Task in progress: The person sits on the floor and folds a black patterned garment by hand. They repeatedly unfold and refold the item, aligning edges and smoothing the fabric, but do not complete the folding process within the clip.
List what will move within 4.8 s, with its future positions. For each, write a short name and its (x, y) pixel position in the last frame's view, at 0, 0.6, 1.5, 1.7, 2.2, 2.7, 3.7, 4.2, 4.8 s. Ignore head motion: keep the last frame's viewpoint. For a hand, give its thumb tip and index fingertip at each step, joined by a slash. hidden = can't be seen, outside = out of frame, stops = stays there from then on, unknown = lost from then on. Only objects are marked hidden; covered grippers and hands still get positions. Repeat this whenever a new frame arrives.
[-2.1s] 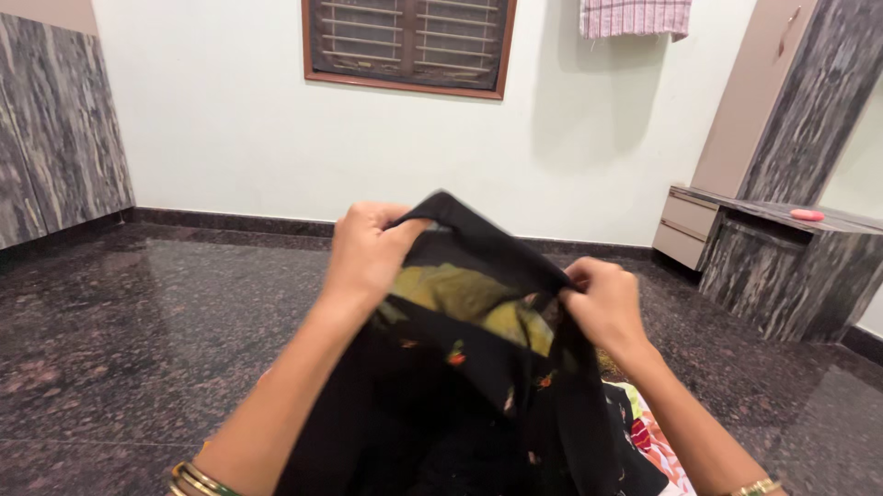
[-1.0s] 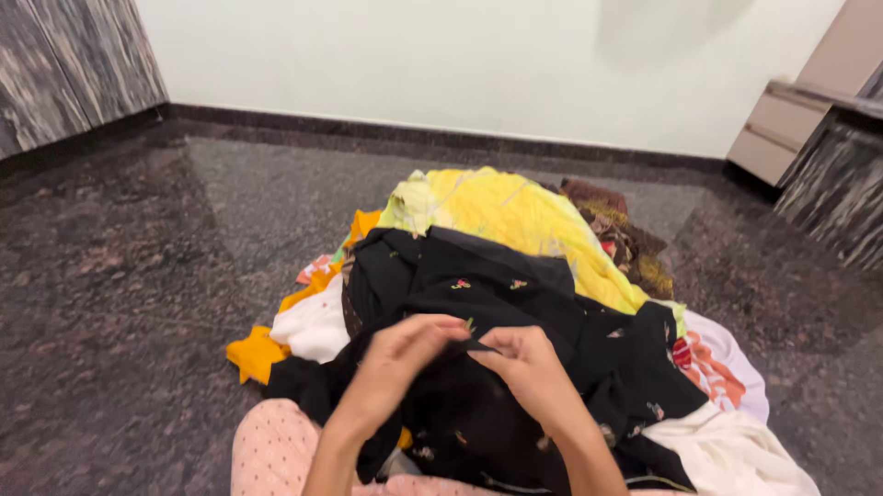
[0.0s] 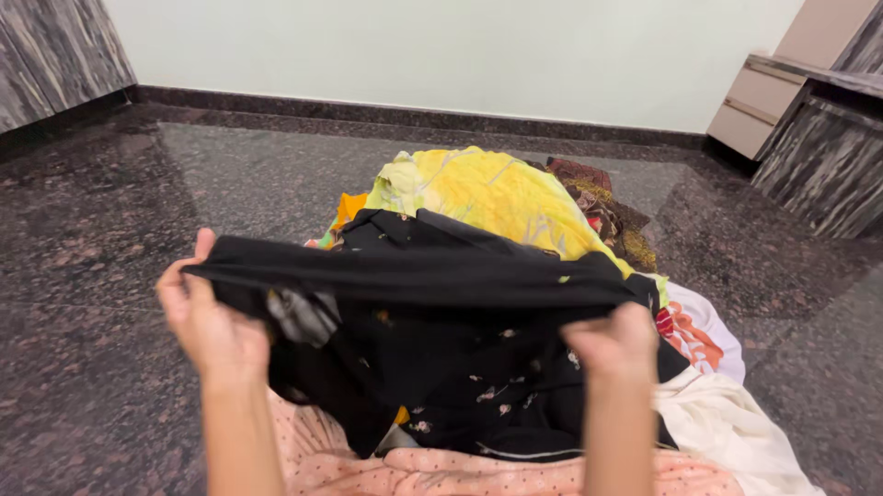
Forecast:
black embroidered garment: (448, 338) (448, 347) (442, 310) (415, 316) (434, 304) (451, 326) (480, 329) (460, 305) (472, 249)
left hand: (191, 269)/(194, 263) (493, 355)/(455, 298) (273, 122)/(284, 116) (69, 159)/(105, 141) (145, 217)/(154, 209) (446, 192)/(474, 214) (497, 223)/(512, 222) (453, 108)/(466, 109) (224, 126)/(236, 120)
right hand: (604, 281)/(606, 265) (495, 290)/(481, 268) (567, 247)/(575, 225) (615, 242)/(600, 235) (633, 134)/(608, 116) (507, 229)/(503, 208) (526, 241)/(516, 228) (548, 255)/(559, 243) (677, 89)/(660, 45)

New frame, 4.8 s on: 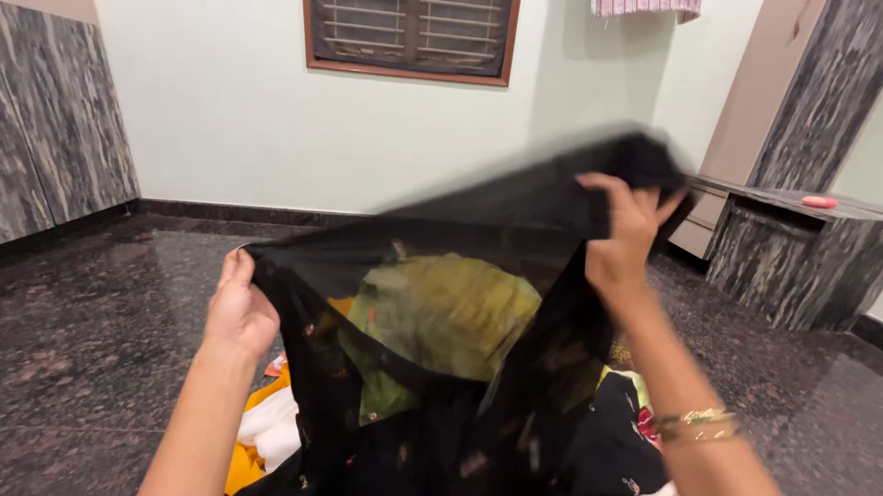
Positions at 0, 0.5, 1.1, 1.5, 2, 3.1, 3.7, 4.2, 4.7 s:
black embroidered garment: (455, 351) (437, 380) (452, 384) (451, 375) (454, 381) (452, 394) (454, 387) (449, 388) (497, 320)
left hand: (243, 248)/(254, 243) (257, 273)/(264, 270) (377, 239)/(386, 229) (260, 265)/(267, 260) (255, 284)/(257, 281) (412, 265)/(407, 263) (324, 224)/(335, 229) (294, 266)/(311, 265) (301, 275)/(316, 278)
right hand: (608, 221)/(590, 191) (532, 249)/(522, 244) (559, 309)/(553, 289) (678, 261)/(669, 256) (570, 256)/(553, 249) (515, 278)/(512, 281) (571, 314)/(560, 296) (608, 231)/(603, 223) (480, 143)/(491, 114)

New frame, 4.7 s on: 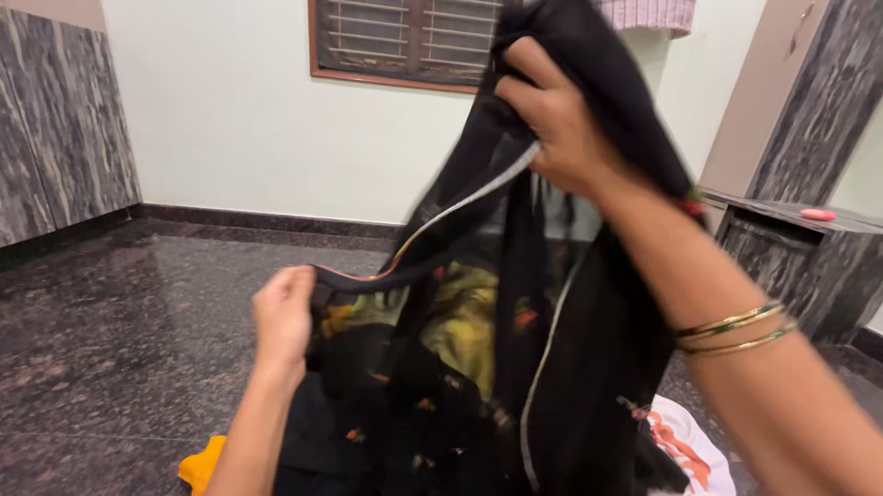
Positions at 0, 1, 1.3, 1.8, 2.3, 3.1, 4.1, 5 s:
black embroidered garment: (504, 317) (432, 366) (434, 381) (449, 394) (457, 404) (451, 408) (413, 437) (449, 407)
left hand: (307, 269)/(322, 273) (260, 225)/(271, 217) (224, 266)/(238, 260) (275, 276)/(285, 275) (462, 282)/(461, 281) (462, 271)/(466, 279) (341, 375)/(343, 366) (351, 407)/(362, 397)
right hand: (492, 140)/(504, 112) (577, 284)/(572, 269) (594, 250)/(577, 252) (508, 267)/(497, 256) (499, 286)/(490, 287) (471, 312)/(469, 292) (516, 405)/(518, 403) outside/(526, 477)

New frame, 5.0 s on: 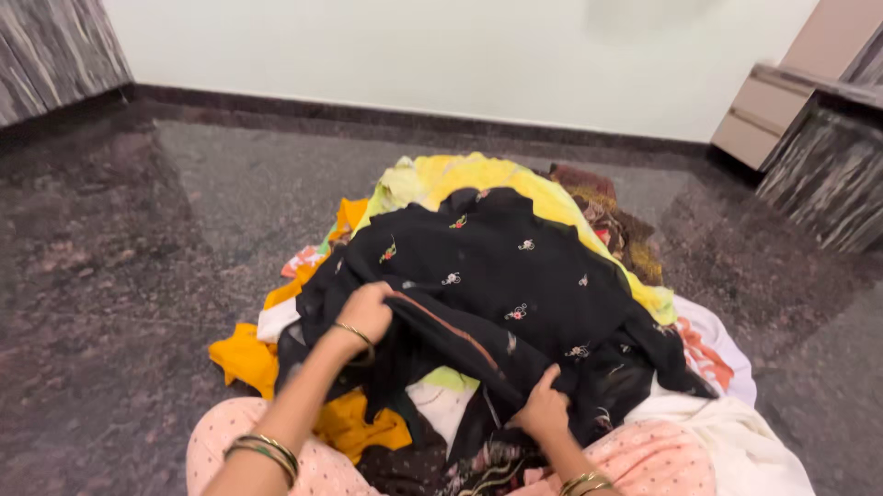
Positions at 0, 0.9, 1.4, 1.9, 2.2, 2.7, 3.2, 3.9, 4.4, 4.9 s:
black embroidered garment: (483, 310) (471, 326) (479, 306) (486, 325) (485, 324) (491, 315) (491, 304) (512, 310) (461, 274) (474, 324)
left hand: (382, 306)/(394, 297) (364, 314)/(368, 307) (390, 301)/(380, 286) (363, 236)/(360, 237) (356, 242)/(357, 256) (299, 165)/(309, 167) (266, 136)/(276, 139) (495, 124)/(515, 135) (121, 109)/(138, 94) (292, 163)/(307, 172)
right hand: (514, 428)/(556, 377) outside/(415, 458) (579, 269)/(571, 242) (676, 214)/(681, 193) (654, 222)/(650, 211) (650, 239)/(655, 231) (695, 169)/(683, 165) (565, 209)/(564, 196) (797, 114)/(800, 87) (608, 167)/(599, 176)

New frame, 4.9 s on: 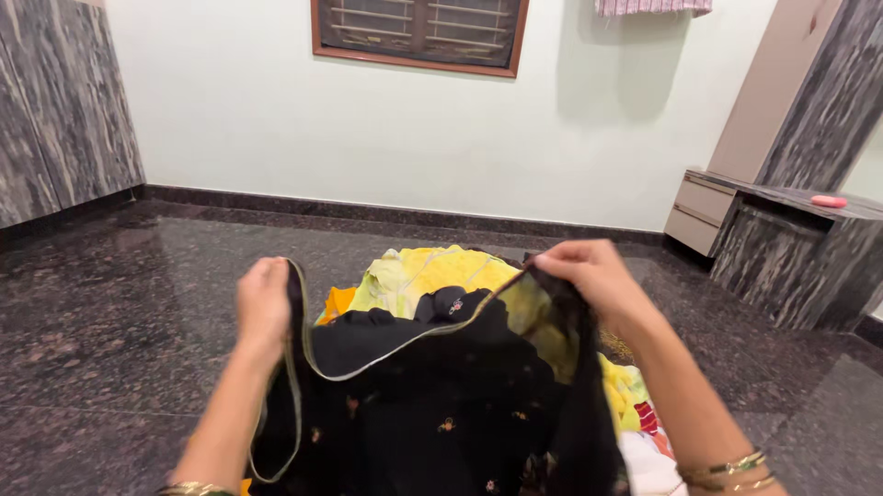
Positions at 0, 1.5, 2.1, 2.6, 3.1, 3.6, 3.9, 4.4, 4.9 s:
black embroidered garment: (441, 400) (457, 397) (439, 402) (450, 405) (448, 398) (426, 415) (430, 400) (429, 417) (430, 415)
left hand: (285, 259)/(297, 266) (453, 324)/(460, 305) (453, 269)/(470, 280) (445, 272)/(470, 289) (422, 274)/(446, 284) (419, 293)/(430, 279) (432, 284)/(472, 279) (465, 363)/(477, 342) (502, 350)/(502, 355)
right hand: (542, 262)/(538, 269) (510, 293)/(489, 309) (498, 378)/(484, 345) (567, 344)/(574, 310) (582, 298)/(576, 259) (478, 374)/(480, 361) (422, 426)/(417, 414) (552, 344)/(545, 343) (530, 357)/(526, 350)

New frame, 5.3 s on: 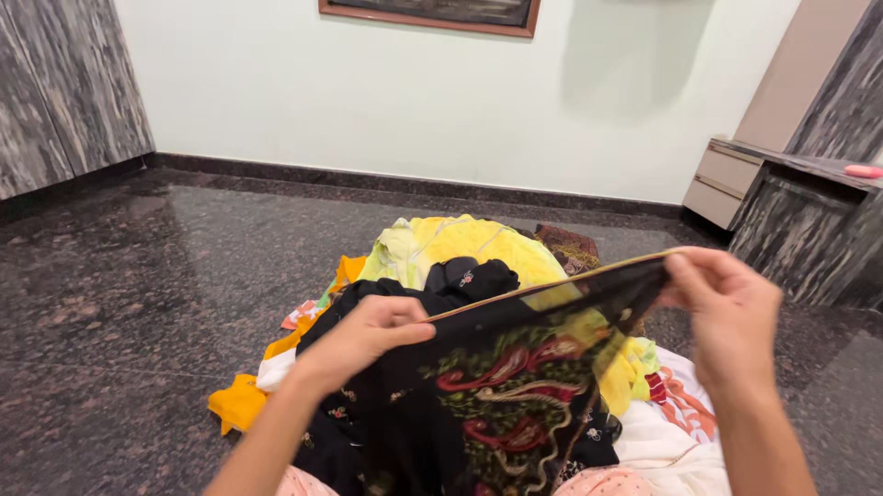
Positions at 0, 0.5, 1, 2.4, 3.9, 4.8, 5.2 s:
black embroidered garment: (455, 379) (433, 382) (434, 395) (425, 406) (448, 414) (435, 404) (445, 415)
left hand: (429, 333)/(423, 343) (439, 313)/(440, 314) (446, 385)/(437, 379) (423, 408)/(411, 408) (286, 372)/(288, 357) (393, 387)/(384, 381) (327, 416)/(317, 411)
right hand: (679, 262)/(674, 256) (554, 321)/(543, 307) (525, 356)/(516, 349) (516, 351)/(504, 342) (688, 347)/(685, 342) (581, 329)/(578, 314) (666, 342)/(666, 328)

